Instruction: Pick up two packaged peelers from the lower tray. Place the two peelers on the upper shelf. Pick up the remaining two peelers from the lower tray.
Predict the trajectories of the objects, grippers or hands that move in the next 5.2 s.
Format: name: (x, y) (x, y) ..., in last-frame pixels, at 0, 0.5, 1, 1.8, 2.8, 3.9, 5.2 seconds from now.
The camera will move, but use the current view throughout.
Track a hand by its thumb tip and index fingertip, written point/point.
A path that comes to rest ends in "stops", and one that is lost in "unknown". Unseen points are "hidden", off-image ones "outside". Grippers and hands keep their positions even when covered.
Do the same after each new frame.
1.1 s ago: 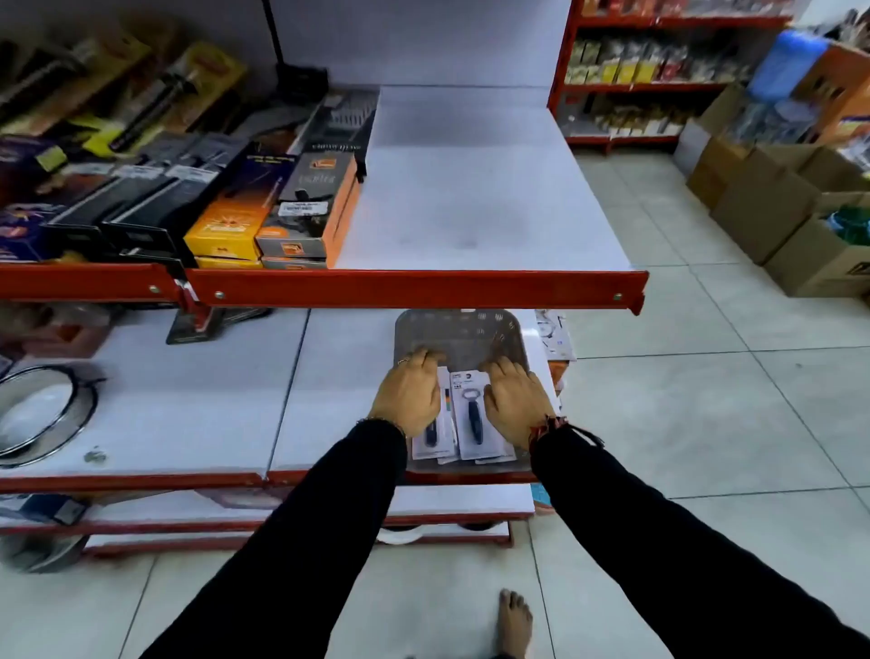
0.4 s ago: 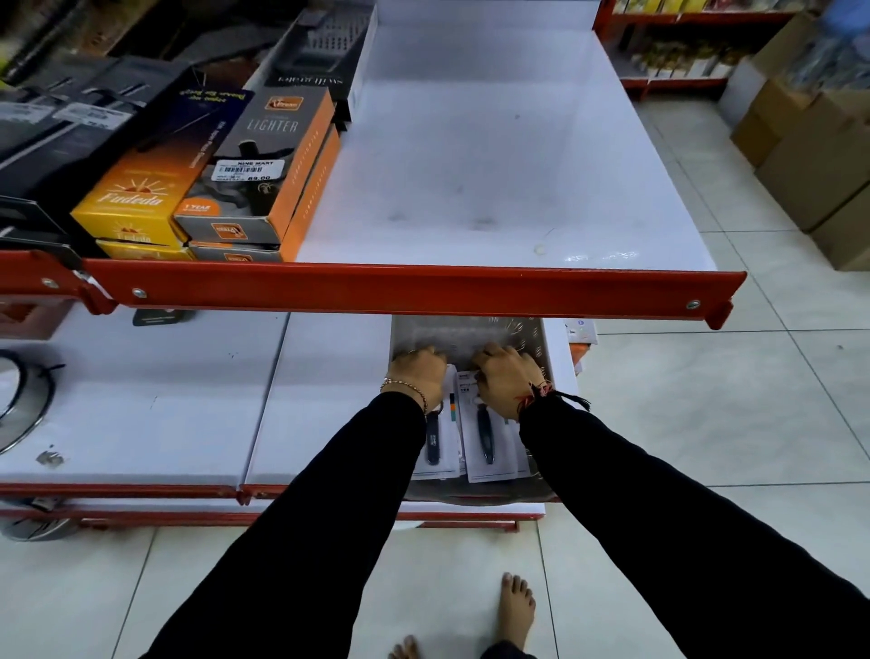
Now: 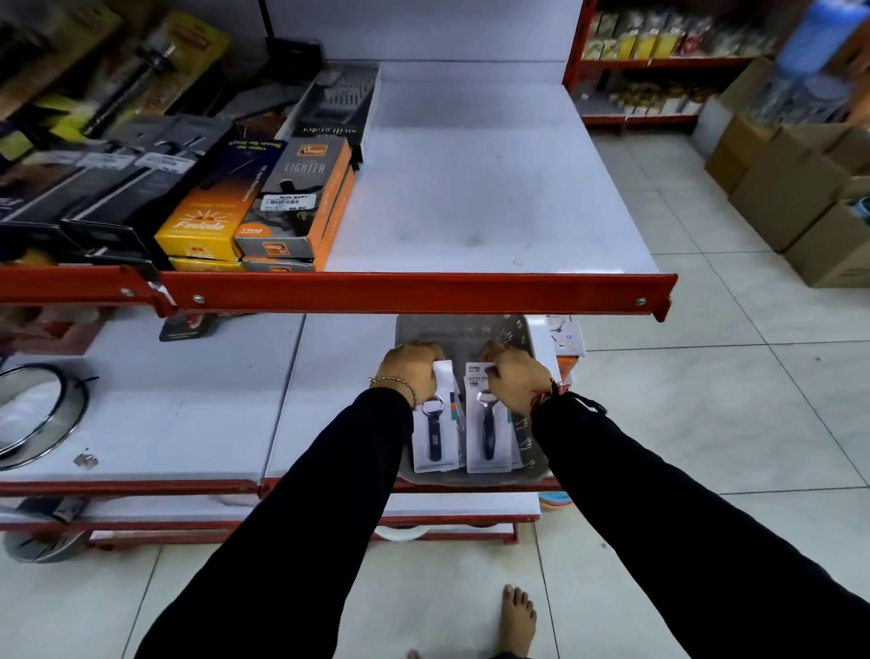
packaged peeler with flat black handle: (435, 420) (424, 417) (384, 258) (387, 216) (381, 228) stops
packaged peeler with rounded black handle: (488, 420) (520, 434) (529, 249) (455, 217) (455, 235) (455, 235) hidden
packaged peeler with white handle: hidden hidden (444, 428) (444, 428) (444, 428) (449, 427) (498, 353)
packaged peeler with white handle: hidden hidden (490, 431) (490, 431) (490, 431) (492, 427) (603, 367)
left hand: (424, 372)/(437, 360) (404, 347)/(431, 333) (359, 112)/(394, 108) (374, 148)/(402, 138) (441, 256)/(443, 251) (446, 396)/(439, 368) (485, 249)/(523, 209)
right hand: (497, 371)/(485, 359) (533, 369)/(514, 347) (555, 113)/(526, 93) (461, 155)/(449, 149) (504, 299)/(494, 293) (489, 392)/(483, 365) (659, 262)/(629, 249)

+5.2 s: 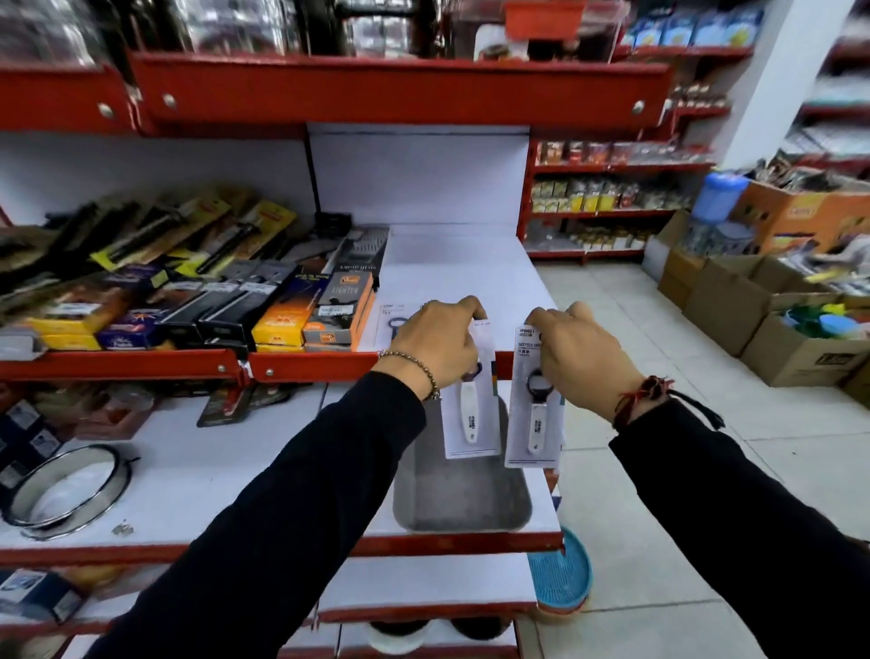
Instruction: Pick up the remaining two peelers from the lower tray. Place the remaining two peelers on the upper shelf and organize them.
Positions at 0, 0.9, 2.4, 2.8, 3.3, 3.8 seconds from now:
packaged peeler with white handle: (469, 394) (480, 325) hidden hidden (485, 326) (485, 328)
packaged peeler with white handle: (536, 402) (530, 327) hidden hidden (529, 332) (526, 331)
left hand: (457, 331)/(479, 310) (470, 286)/(478, 283) (408, 337)/(395, 312) (411, 326)/(401, 306) (503, 339)/(487, 311) (503, 342)/(489, 314)
right hand: (557, 337)/(543, 331) (527, 282)/(514, 280) (436, 339)/(426, 316) (441, 329)/(431, 306) (529, 330)/(520, 307) (527, 341)/(518, 314)

